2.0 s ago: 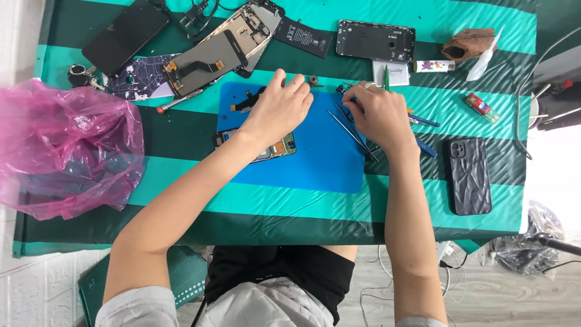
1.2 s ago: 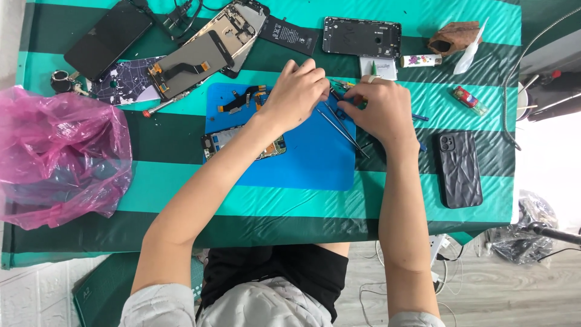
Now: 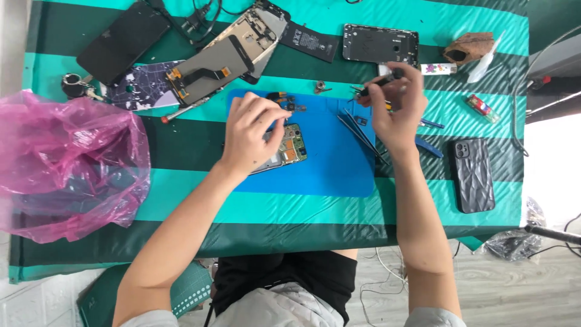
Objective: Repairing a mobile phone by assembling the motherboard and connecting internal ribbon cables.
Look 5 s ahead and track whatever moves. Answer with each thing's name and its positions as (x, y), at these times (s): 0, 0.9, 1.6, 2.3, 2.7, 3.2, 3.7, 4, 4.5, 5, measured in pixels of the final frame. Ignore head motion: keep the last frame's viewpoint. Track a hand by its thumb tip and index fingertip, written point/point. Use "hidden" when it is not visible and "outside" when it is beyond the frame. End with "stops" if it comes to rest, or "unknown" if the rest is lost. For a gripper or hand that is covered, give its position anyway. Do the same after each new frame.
black precision screwdriver: (379, 83) (344, 113) (341, 119) (333, 138) (333, 132) (334, 131) (334, 131) (329, 139) (334, 126) (318, 110)
left hand: (282, 116)/(290, 119) (307, 139)/(306, 139) (301, 138)/(303, 144) (298, 132)/(298, 142) (295, 132)/(298, 140) (296, 132)/(298, 139) (295, 132)/(298, 140) (297, 133)/(297, 140) (299, 133)/(299, 139) (307, 151)/(290, 114)
right hand: (373, 84)/(387, 65) (349, 112)/(360, 88) (342, 119)/(356, 93) (326, 140)/(347, 119) (330, 133)/(346, 111) (332, 134)/(346, 111) (331, 133)/(347, 112) (327, 142)/(340, 122) (329, 130)/(354, 102) (303, 120)/(334, 80)

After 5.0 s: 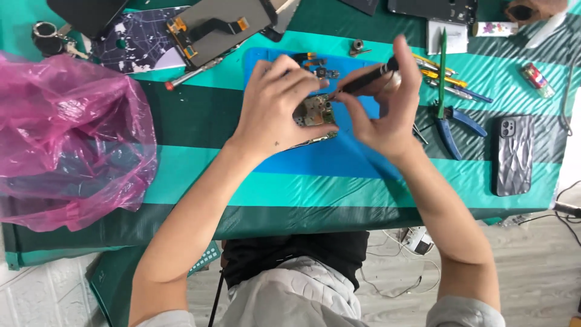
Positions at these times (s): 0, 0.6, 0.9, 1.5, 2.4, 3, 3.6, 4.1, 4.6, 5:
black precision screwdriver: (365, 80) (348, 67) (351, 75) (340, 90) (353, 69) (351, 70) (348, 72) (347, 72) (347, 77) (345, 77)
open phone frame with motherboard: (295, 124) (288, 131) (292, 135) stops
left hand: (342, 129)/(325, 83) (307, 108)/(317, 83) (310, 114)/(322, 94) (311, 113)/(322, 97) (315, 114)/(319, 102) stops
right hand: (339, 91)/(398, 42) (331, 79)/(379, 24) (333, 90)/(379, 36) (325, 99)/(363, 52) (334, 85)/(376, 21) (338, 86)/(364, 21) (337, 88)/(361, 22) (336, 89)/(361, 23) (333, 93)/(361, 34) (331, 94)/(360, 35)

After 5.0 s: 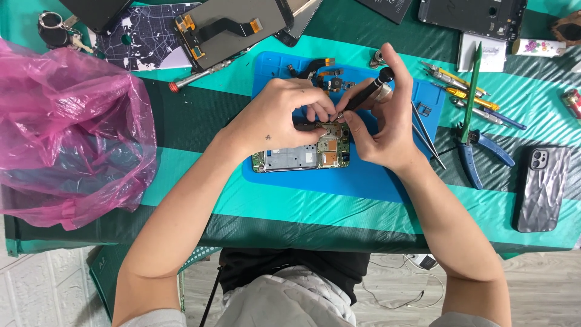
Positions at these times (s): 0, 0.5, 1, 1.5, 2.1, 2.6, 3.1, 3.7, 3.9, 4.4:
black precision screwdriver: (362, 94) (360, 99) (344, 119) (342, 120) (345, 121) (341, 122) stops
open phone frame with motherboard: (300, 149) (298, 150) (296, 152) (292, 154) (293, 154) (289, 152) stops
right hand: (345, 110)/(383, 52) (344, 113)/(377, 61) (337, 124)/(353, 103) (332, 126)/(344, 112) (333, 125)/(353, 115) (343, 126)/(351, 116) (340, 126)/(345, 117) (329, 126)/(341, 116) (335, 125)/(336, 117) (332, 122)/(346, 114)

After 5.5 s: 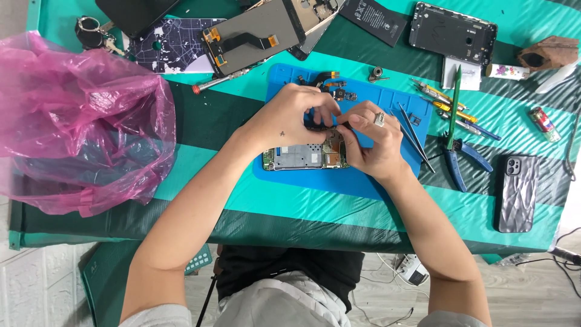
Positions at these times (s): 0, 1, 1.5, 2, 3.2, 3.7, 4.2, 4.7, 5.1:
black precision screwdriver: (346, 124) (427, 238) outside (491, 179) (496, 153) (450, 138) (441, 155) (479, 171) (479, 171)
open phone frame with motherboard: (305, 148) (310, 170) (379, 175) (379, 175) (379, 175) (357, 155) (375, 128) (383, 132) (378, 120)
left hand: (328, 134)/(337, 121) (340, 148)/(341, 128) (264, 119)/(241, 142) (258, 195)/(263, 211) (350, 192)/(354, 151) (350, 167)/(367, 112) (373, 114)/(367, 76) (376, 116)/(378, 81) (371, 106)/(368, 65)
right hand: (337, 125)/(350, 119) (371, 117)/(374, 109) (400, 105)/(395, 79) (361, 116)/(355, 96) (372, 100)/(369, 82) (369, 112)/(365, 93) (387, 124)/(379, 106) (394, 108)/(393, 94) (382, 109)/(382, 108)

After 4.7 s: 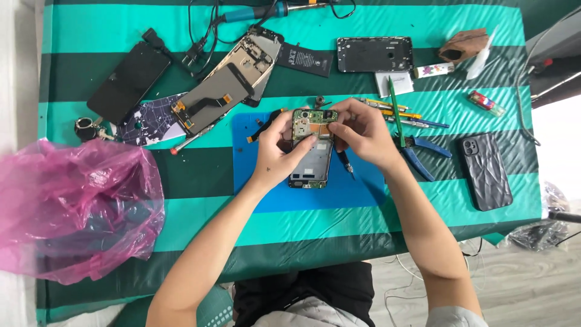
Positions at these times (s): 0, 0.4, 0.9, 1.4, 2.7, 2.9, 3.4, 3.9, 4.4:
open phone frame with motherboard: (312, 149) (304, 141) (306, 143) (389, 101) (366, 113) (365, 114) (358, 119) (360, 116) (379, 107)
black ribbon cable with orange connectors: (264, 128) (264, 127) (263, 126) (263, 125) (269, 128) (270, 126) (264, 119) (291, 126) (309, 172)
left hand: (316, 137)/(307, 109) (306, 130)/(293, 99) (296, 127)/(299, 111) (268, 119)/(272, 109) (274, 125)/(279, 114) (272, 122)/(278, 109) (269, 113)/(277, 111) (289, 127)/(298, 114) (310, 173)/(322, 168)
right hand: (332, 126)/(328, 115) (325, 129)/(324, 129) (330, 125)/(328, 132) (424, 87)/(419, 89) (394, 89)/(395, 95) (393, 90)/(394, 95) (383, 93)/(382, 98) (387, 92)/(386, 98) (411, 85)/(410, 91)

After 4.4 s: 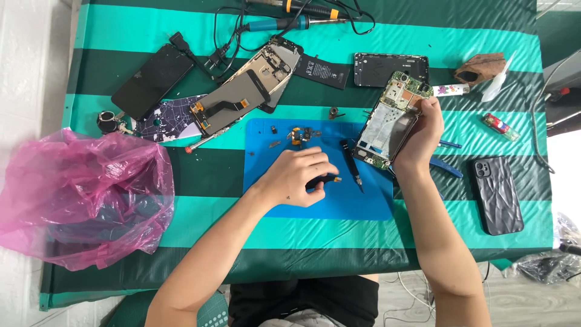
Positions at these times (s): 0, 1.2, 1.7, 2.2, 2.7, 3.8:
open phone frame with motherboard: (392, 122) (382, 125) (384, 125) (356, 142) (340, 153) (336, 153)
black ribbon cable with orange connectors: (318, 181) (322, 183) (325, 184) (312, 177) (329, 168) (330, 167)
left hand: (319, 182)/(331, 178) (328, 181)/(333, 176) (334, 185)/(331, 183) (329, 157)/(330, 151) (324, 154)/(324, 142) (320, 152)/(320, 138)
right hand: (425, 103)/(424, 109) (413, 105)/(410, 111) (414, 105)/(409, 111) (381, 117)/(379, 123) (359, 127)/(357, 135) (355, 127)/(348, 135)

